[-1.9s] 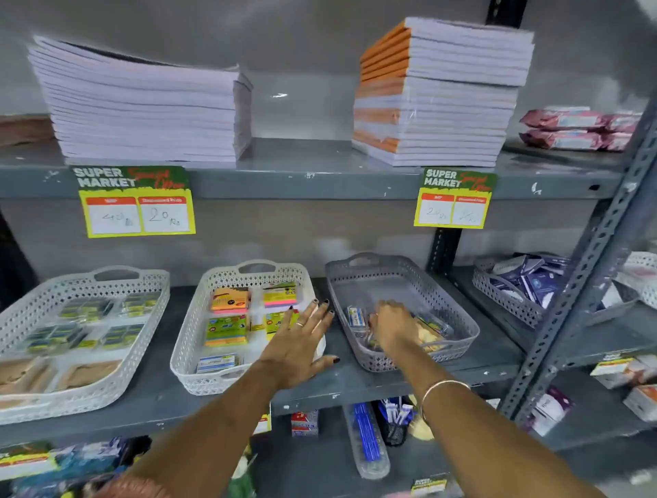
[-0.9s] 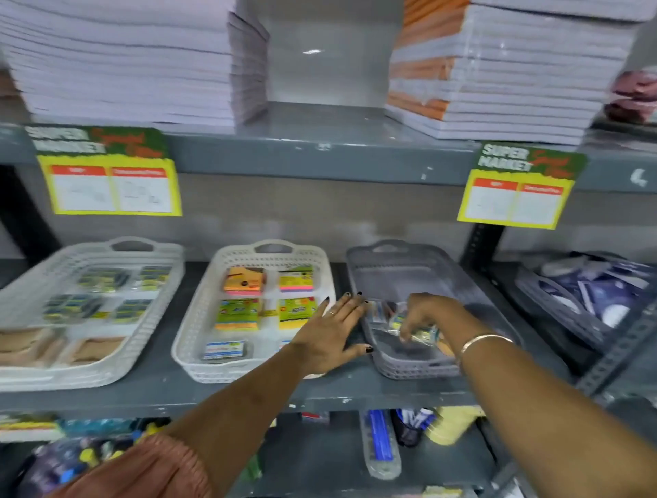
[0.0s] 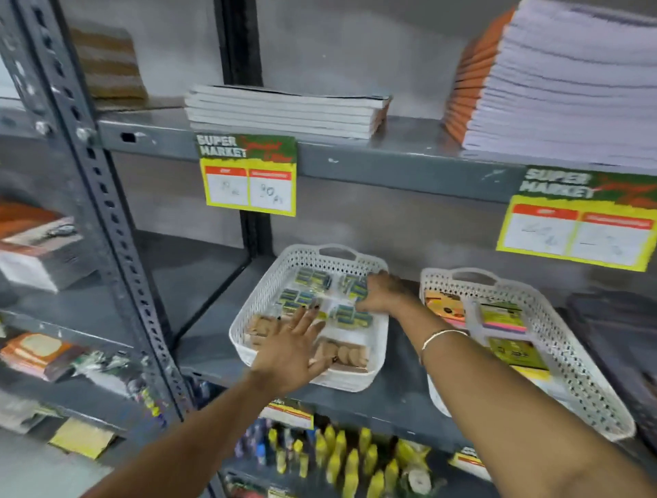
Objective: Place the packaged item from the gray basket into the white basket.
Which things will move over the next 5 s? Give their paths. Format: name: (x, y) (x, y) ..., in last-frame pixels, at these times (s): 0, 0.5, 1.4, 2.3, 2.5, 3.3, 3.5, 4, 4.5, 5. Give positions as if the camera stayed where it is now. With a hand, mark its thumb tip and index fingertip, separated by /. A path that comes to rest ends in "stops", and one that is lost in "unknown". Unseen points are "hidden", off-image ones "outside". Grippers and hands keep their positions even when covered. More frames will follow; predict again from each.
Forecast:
clear pack of blue and yellow clips: (358, 292) (341, 313) (355, 315) stops
pink and white sticky note pack: outside outside outside (655, 391) outside (511, 333) (505, 354) (507, 355) (514, 353) (514, 353)
clear pin box with blue label: (636, 384) (636, 384) (636, 384) (636, 384) (636, 384) (636, 384) (636, 384) (636, 384) (636, 384) (641, 367)
left hand: (331, 355)/(324, 315) (333, 355)/(318, 325) (551, 441)/(547, 376) outside/(645, 411) outside/(645, 410) (553, 422)/(493, 352) (538, 417)/(484, 355) (537, 414)/(481, 359) (628, 441)/(610, 379) (639, 467)/(627, 403)
right hand: (354, 309)/(367, 290) (339, 326)/(353, 298) (569, 328)/(577, 316) outside/(649, 369) outside (529, 361)/(517, 311) (525, 380)/(503, 329) (518, 382)/(506, 330) (612, 338)/(622, 319) (640, 379)/(641, 358)

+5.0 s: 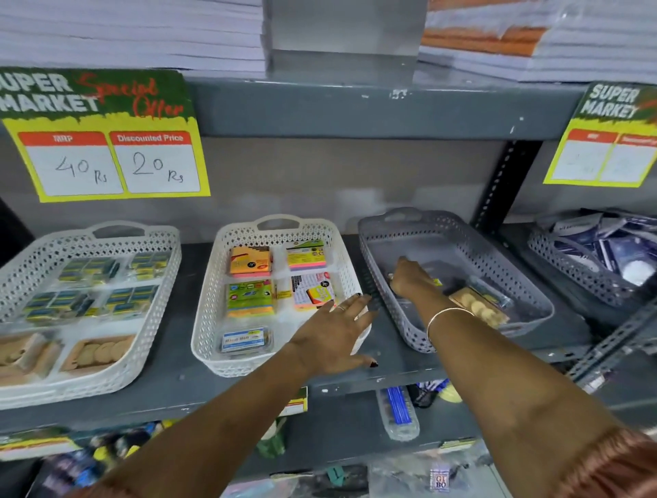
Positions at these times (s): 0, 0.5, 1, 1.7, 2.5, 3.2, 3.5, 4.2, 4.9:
clear pin box with blue label: (396, 270) (395, 253) (308, 306) (322, 323) stops
tan pack of round wooden pieces: (479, 308) (479, 308) (479, 308) (479, 308) (466, 306) (437, 285) (341, 247) (93, 343) (93, 346)
left hand: (375, 358)/(375, 307) (370, 343)/(360, 288) (274, 357)/(265, 310) (287, 347)/(271, 299) (417, 358)/(415, 306) (400, 344)/(398, 299) (288, 319)/(278, 278) (40, 363)/(31, 332) (38, 359)/(24, 314)
right hand: (401, 280)/(405, 262) (403, 263)/(413, 250) (316, 310)/(313, 290) (323, 322)/(315, 284) (471, 303)/(481, 285) (434, 279)/(444, 259) (328, 235)/(342, 223) (87, 347)/(97, 326) (93, 356)/(102, 296)

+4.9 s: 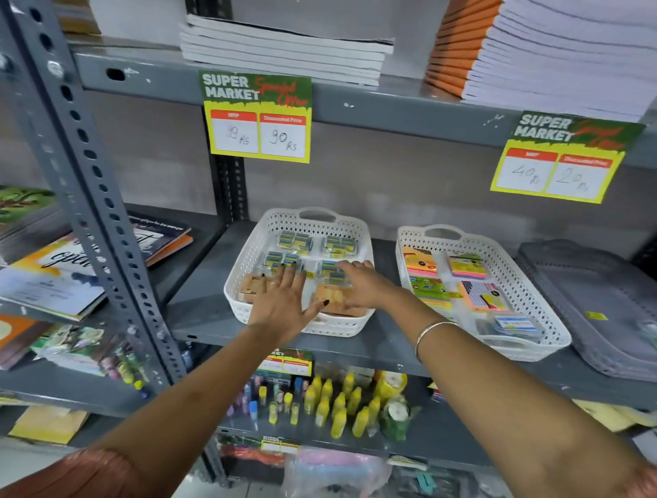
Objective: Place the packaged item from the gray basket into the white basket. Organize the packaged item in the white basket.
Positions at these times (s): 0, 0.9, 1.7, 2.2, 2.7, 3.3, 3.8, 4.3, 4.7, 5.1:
clear pin box with blue label: (649, 333) (649, 333) (622, 303) (458, 287) (436, 311) (460, 315) (456, 316) stops
left hand: (321, 297)/(303, 264) (590, 355)/(574, 314) (581, 350)/(561, 306) (495, 326)/(437, 281) (485, 323)/(435, 285) (471, 323)/(448, 283) (452, 330)/(447, 305) (451, 295)/(440, 265) (431, 307)/(430, 277) (430, 307)/(434, 280)
right hand: (337, 307)/(337, 263) (625, 324)/(636, 308) (632, 305)/(637, 294) (475, 297)/(463, 278) (441, 325)/(436, 312) (496, 328)/(477, 292) (508, 337)/(489, 310) (492, 298)/(482, 271) (485, 316)/(468, 281) (485, 316)/(467, 277)

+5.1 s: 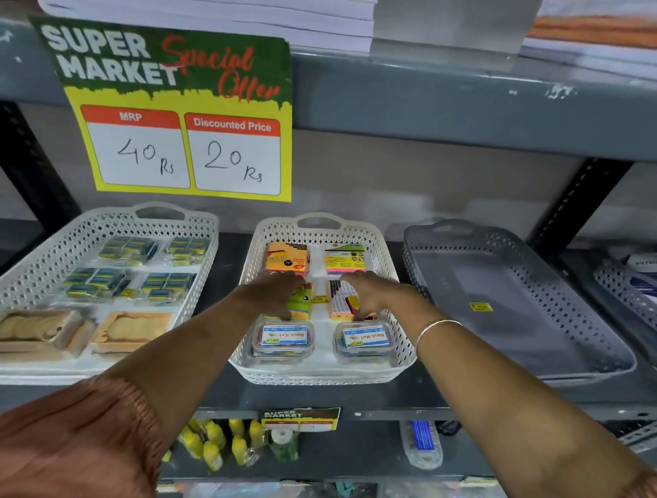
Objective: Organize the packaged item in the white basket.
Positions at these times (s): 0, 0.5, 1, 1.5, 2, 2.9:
tan pack of round wooden pieces: (132, 331) (132, 331) (121, 330) (136, 327) (149, 326) (174, 328)
tan pack of round wooden pieces: (29, 329) (29, 329) (55, 331) (68, 322) (74, 323) (75, 327)
left hand: (289, 317)/(301, 281) (252, 273)/(250, 236) (50, 348)/(75, 301) (50, 339)/(79, 306) (55, 347)/(84, 308) (89, 297)/(105, 254)
right hand: (354, 321)/(341, 273) (289, 278)/(286, 227) (120, 352)/(130, 308) (132, 334)/(124, 297) (135, 354)/(133, 306) (160, 304)/(172, 268)

